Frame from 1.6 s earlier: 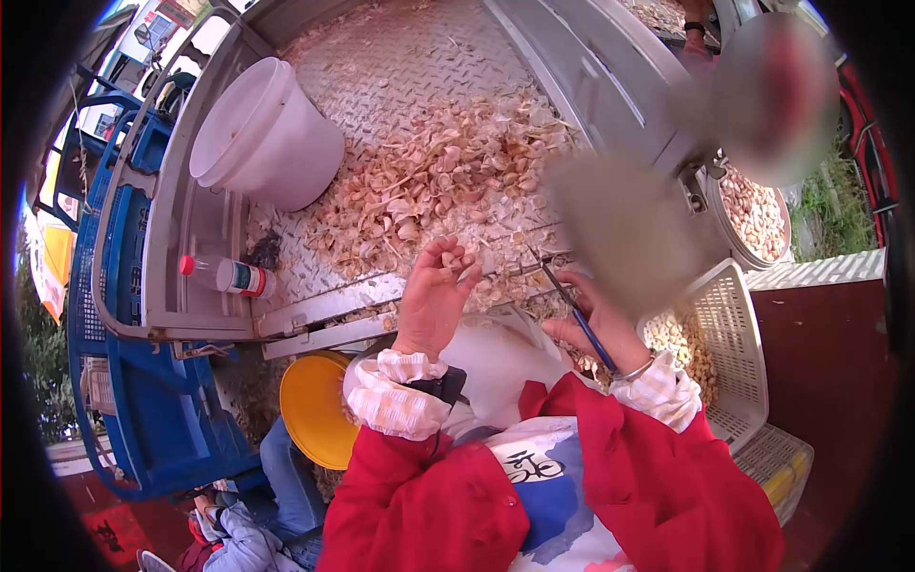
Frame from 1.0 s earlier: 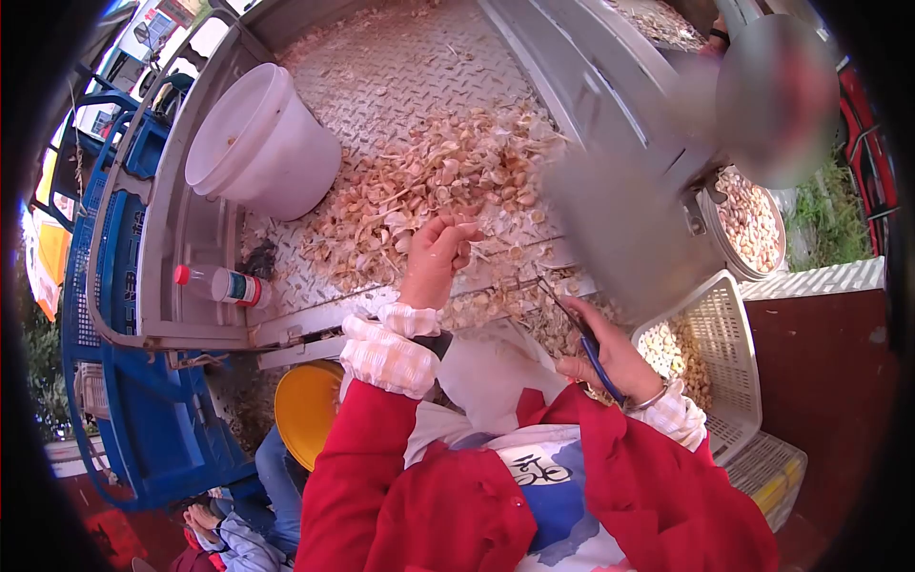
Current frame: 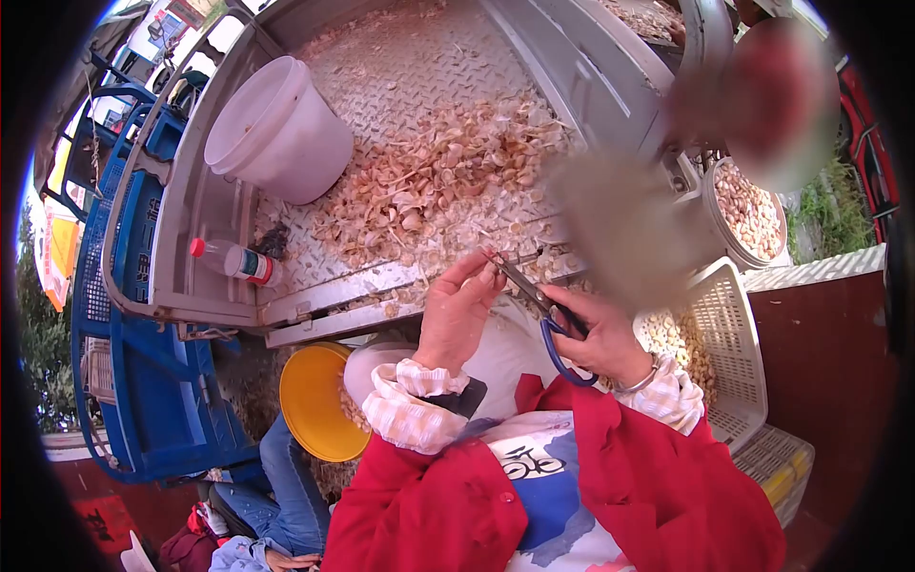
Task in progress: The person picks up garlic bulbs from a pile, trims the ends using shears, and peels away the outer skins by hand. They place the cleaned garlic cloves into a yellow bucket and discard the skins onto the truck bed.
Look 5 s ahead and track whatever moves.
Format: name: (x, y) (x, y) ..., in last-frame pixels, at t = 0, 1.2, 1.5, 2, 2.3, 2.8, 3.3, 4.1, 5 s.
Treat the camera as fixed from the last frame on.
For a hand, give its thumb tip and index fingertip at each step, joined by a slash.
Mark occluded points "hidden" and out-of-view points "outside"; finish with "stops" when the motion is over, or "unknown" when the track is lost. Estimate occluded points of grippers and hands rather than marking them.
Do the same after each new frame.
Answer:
blue-handled shears: (549, 312) (553, 273) (559, 301) (562, 279) (577, 261) (563, 275) (564, 316) (577, 321) hidden
garlic clove: (495, 263) (498, 223) (500, 244) hidden hidden hidden hidden hidden hidden
garlic clove: hidden hidden hidden hidden hidden (504, 228) (495, 270) hidden hidden
left hand: (485, 273)/(489, 252) (501, 227)/(494, 225) (505, 252)/(498, 241) (469, 183)/(469, 186) (493, 186)/(495, 173) (515, 236)/(501, 234) (510, 276)/(491, 280) (339, 384)/(329, 375) (383, 383)/(369, 361)
right hand: (551, 334)/(543, 286) (537, 304)/(549, 250) (542, 314)/(544, 280) (549, 292)/(542, 275) (566, 271)/(560, 258) (545, 306)/(565, 253) (550, 332)/(546, 321) (552, 338)/(564, 306) (516, 362)/(542, 308)

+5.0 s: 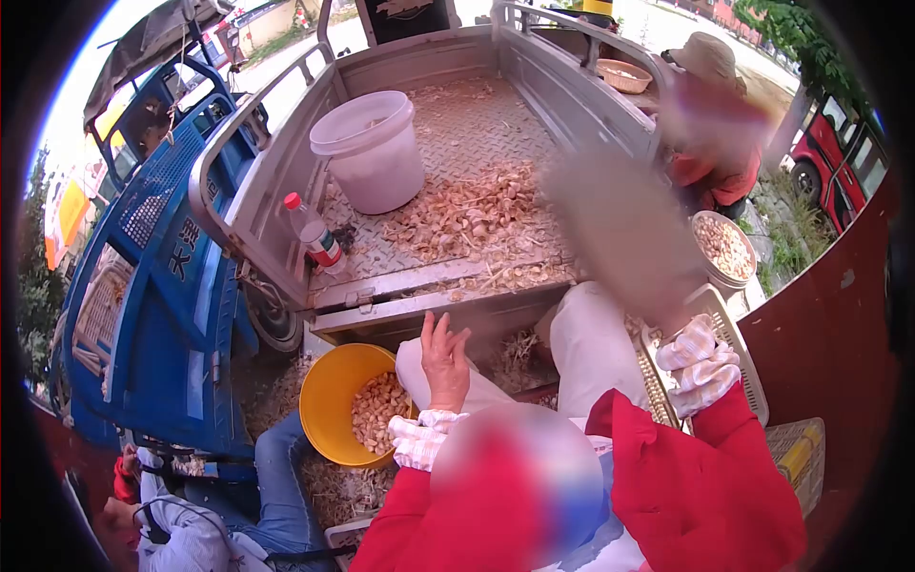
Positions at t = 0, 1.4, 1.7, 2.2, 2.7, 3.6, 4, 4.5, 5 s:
blue-handled shears: hidden (640, 316) (631, 316) (643, 291) (649, 253) (655, 132) (548, 217) (582, 264) (613, 274)
pile of garlic and skins: (475, 212) (475, 212) (475, 212) (475, 212) (475, 212) (475, 212) (467, 227) (493, 210) (521, 217)
left hand: (454, 344)/(448, 317) (457, 488)/(428, 477) (484, 523)/(457, 515) (552, 482)/(531, 477) (558, 483)/(544, 474) (541, 95)/(545, 105) (441, 212)/(416, 202) (512, 185)/(490, 170) (504, 172)/(495, 167)
right hand: (590, 274)/(600, 244) (631, 324)/(629, 296) (631, 327)/(626, 300) (631, 313)/(623, 294) (641, 320)/(638, 293) (645, 144)/(624, 130) (541, 229)/(532, 219) (575, 277)/(568, 264) (612, 284)/(602, 278)

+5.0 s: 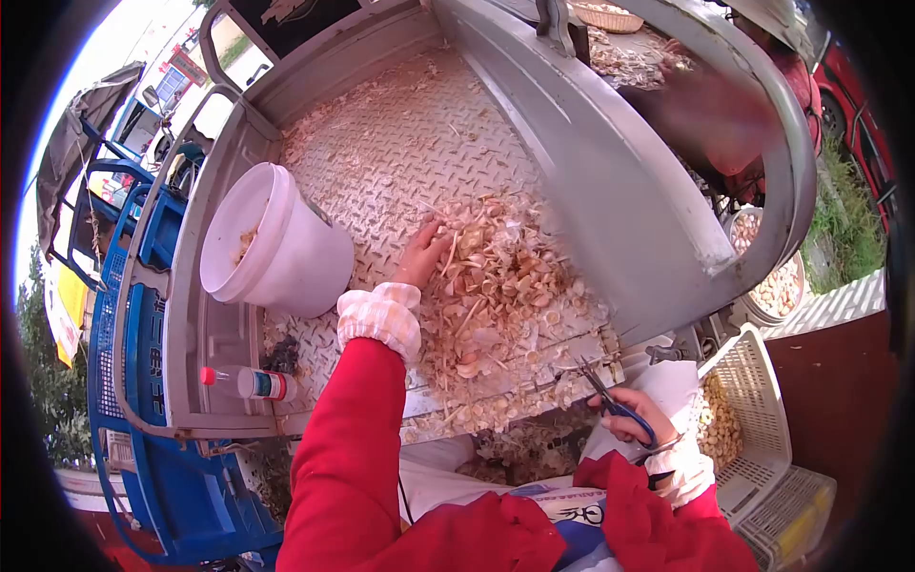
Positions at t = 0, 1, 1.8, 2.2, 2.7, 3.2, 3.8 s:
pile of garlic and skins: (493, 272) (516, 273) (494, 262) (507, 277) (487, 249) (492, 243) (478, 264)
left hand: (448, 239)/(440, 221) (510, 278)/(517, 262) (580, 297)/(583, 265) (484, 306)/(492, 288) (544, 292)/(542, 280) (552, 228)/(550, 209) (568, 323)/(576, 301)
right hand: (604, 424)/(594, 405) (605, 436)/(590, 416) (599, 438)/(584, 415) (602, 436)/(586, 414) (600, 436)/(584, 414) (595, 435)/(578, 413) (598, 445)/(583, 421)

